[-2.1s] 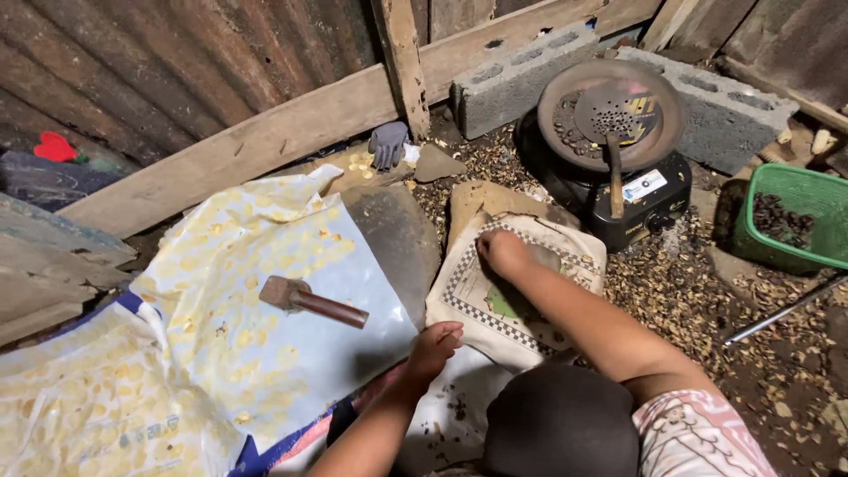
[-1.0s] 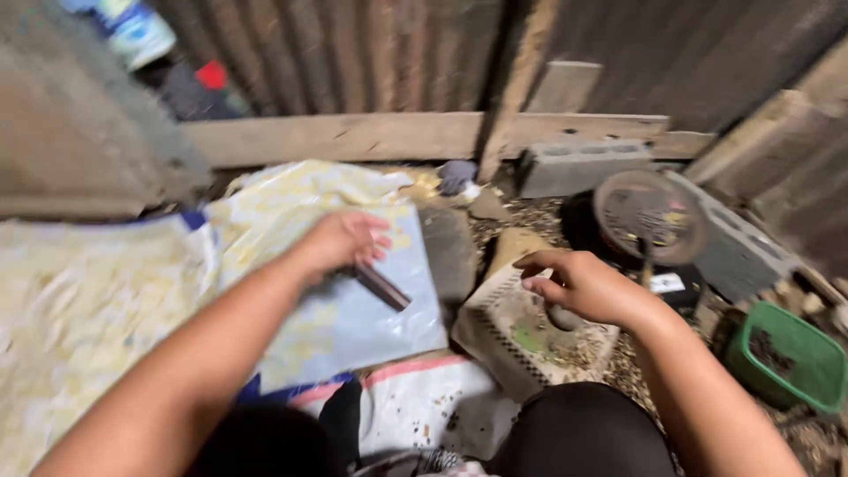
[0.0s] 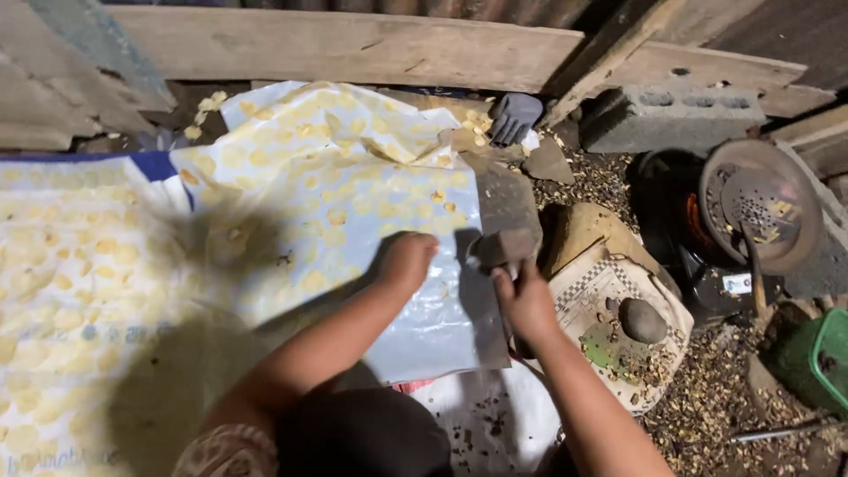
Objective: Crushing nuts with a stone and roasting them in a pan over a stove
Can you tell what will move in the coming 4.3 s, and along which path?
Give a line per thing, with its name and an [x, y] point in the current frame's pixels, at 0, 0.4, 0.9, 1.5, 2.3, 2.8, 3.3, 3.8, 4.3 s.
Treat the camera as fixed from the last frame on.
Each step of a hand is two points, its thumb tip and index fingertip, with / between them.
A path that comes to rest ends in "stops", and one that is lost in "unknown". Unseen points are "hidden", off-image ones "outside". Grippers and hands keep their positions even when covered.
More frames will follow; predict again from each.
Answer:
square-headed metal hammer: [507, 260] [486, 245] [510, 234] [475, 249] [458, 245] [450, 247] [476, 245] stops
perforated metal skimmer with wooden handle: [749, 232] [749, 232] [749, 232] [749, 232] [749, 232] [749, 232] [749, 232] [749, 225] [826, 250]
left hand: [436, 253]/[438, 248] [436, 237]/[436, 230] [389, 240]/[392, 228] [423, 241]/[427, 231] [400, 259]/[385, 228] stops
right hand: [494, 274]/[514, 274] [473, 258]/[489, 266] [492, 247]/[517, 254] [465, 263]/[488, 256] [449, 260]/[473, 257] [443, 263]/[465, 262] [513, 266]/[523, 274] [728, 283]/[733, 292] [798, 312]/[813, 297]

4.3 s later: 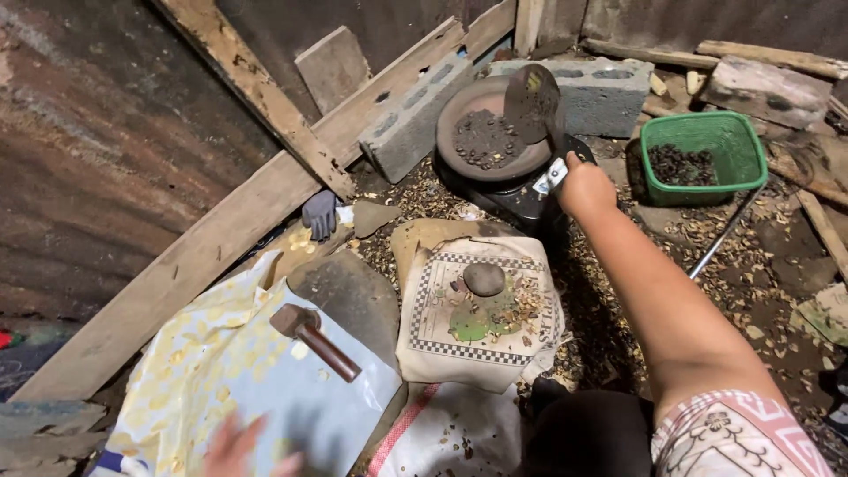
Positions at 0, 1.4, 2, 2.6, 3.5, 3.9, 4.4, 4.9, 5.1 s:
perforated metal skimmer with wooden handle: [545, 122] [503, 124] [533, 122] [498, 121] [504, 142] [508, 139] [529, 134] [541, 126] [506, 145]
right hand: [563, 179]/[569, 158] [544, 194]/[541, 168] [557, 188]/[562, 162] [544, 186]/[539, 160] [533, 191]/[533, 180] [548, 195]/[546, 184] [559, 189]/[562, 179] [567, 184]/[569, 173] [555, 193]/[548, 184]

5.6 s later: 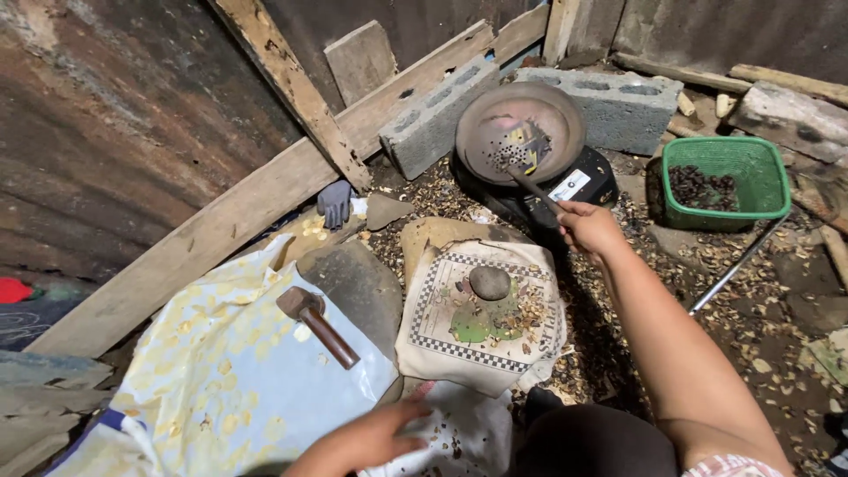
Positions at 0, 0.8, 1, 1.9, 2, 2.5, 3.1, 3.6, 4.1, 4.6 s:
round grey stone: [489, 282] [489, 282] [489, 282] [489, 282] [482, 277] [503, 289] [484, 294] [478, 294] [470, 289] [465, 284]
perforated metal skimmer with wooden handle: [511, 164] [481, 171] [460, 172] [514, 147] stops
left hand: [418, 443]/[426, 411] [413, 223]/[428, 226] [408, 224]/[429, 222] [466, 308]/[466, 307] [470, 307]/[471, 297] [479, 310]/[475, 303] [462, 306]/[458, 298] [464, 303]/[455, 297] [462, 310]/[460, 297] [456, 307]/[444, 294]
right hand: [563, 216]/[556, 203] [555, 236]/[546, 215] [555, 243]/[543, 218] [518, 330]/[525, 331] [503, 303]/[498, 287] [503, 303]/[508, 278] [484, 303]/[493, 285] [484, 306]/[487, 284] [477, 304]/[477, 281] [472, 295]/[477, 277]

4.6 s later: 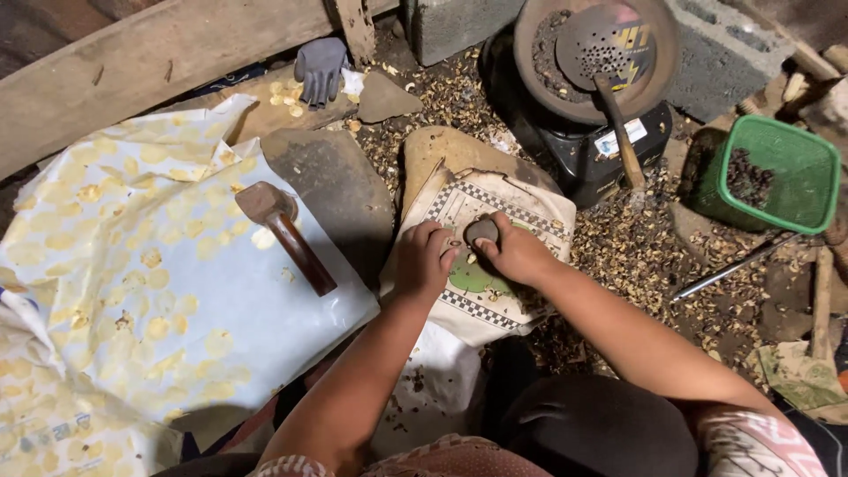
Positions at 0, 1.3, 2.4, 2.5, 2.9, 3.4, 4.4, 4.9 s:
round grey stone: [481, 233] [467, 229] [514, 233] stops
left hand: [458, 253]/[450, 236] [467, 273]/[440, 226] [454, 255]/[456, 248] [462, 259]/[461, 251] [458, 266]/[458, 259] [447, 301]/[447, 304] [388, 394]/[390, 392] [387, 390]/[391, 389]
right hand: [482, 246]/[491, 224] [467, 237]/[478, 217] [572, 102]/[586, 88] [562, 110]/[577, 94] [467, 253]/[472, 253] [462, 265]/[466, 252] [524, 333]/[525, 319] [525, 323]/[523, 308]

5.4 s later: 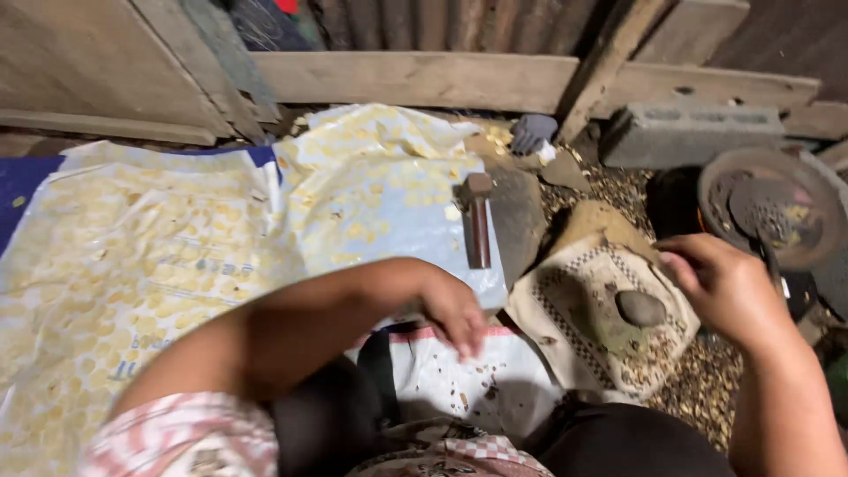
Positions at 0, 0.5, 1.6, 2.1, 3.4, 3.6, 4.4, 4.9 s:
square-headed metal hammer: [478, 215] [480, 217] [483, 194] [458, 192] [453, 196] [450, 208] [425, 214] [427, 219]
left hand: [457, 347]/[464, 351] [336, 213]/[343, 214] [427, 206]/[424, 192] [388, 215]/[384, 209] [410, 217]/[407, 213] [405, 214]/[403, 208] [381, 210]/[369, 194] [382, 212]/[370, 194]
right hand: [666, 265]/[665, 250] [478, 227]/[502, 219] [458, 207]/[455, 222] [439, 205]/[462, 210] [437, 205]/[457, 213] [430, 220]/[441, 216] [415, 221]/[437, 225] [415, 227]/[437, 227]

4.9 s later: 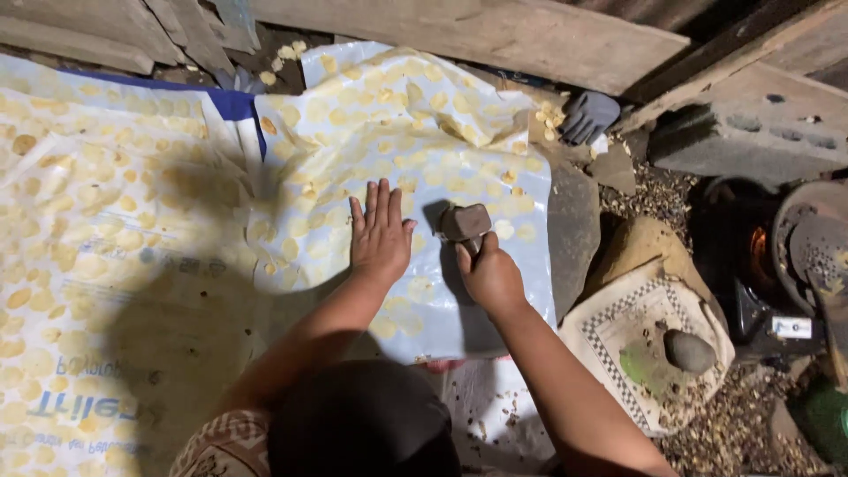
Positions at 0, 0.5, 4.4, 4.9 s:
square-headed metal hammer: [468, 232] [467, 232] [492, 256] [492, 256]
right hand: [459, 249]/[483, 247] [460, 249]/[483, 248] outside/[841, 351] [834, 358]/[830, 348]

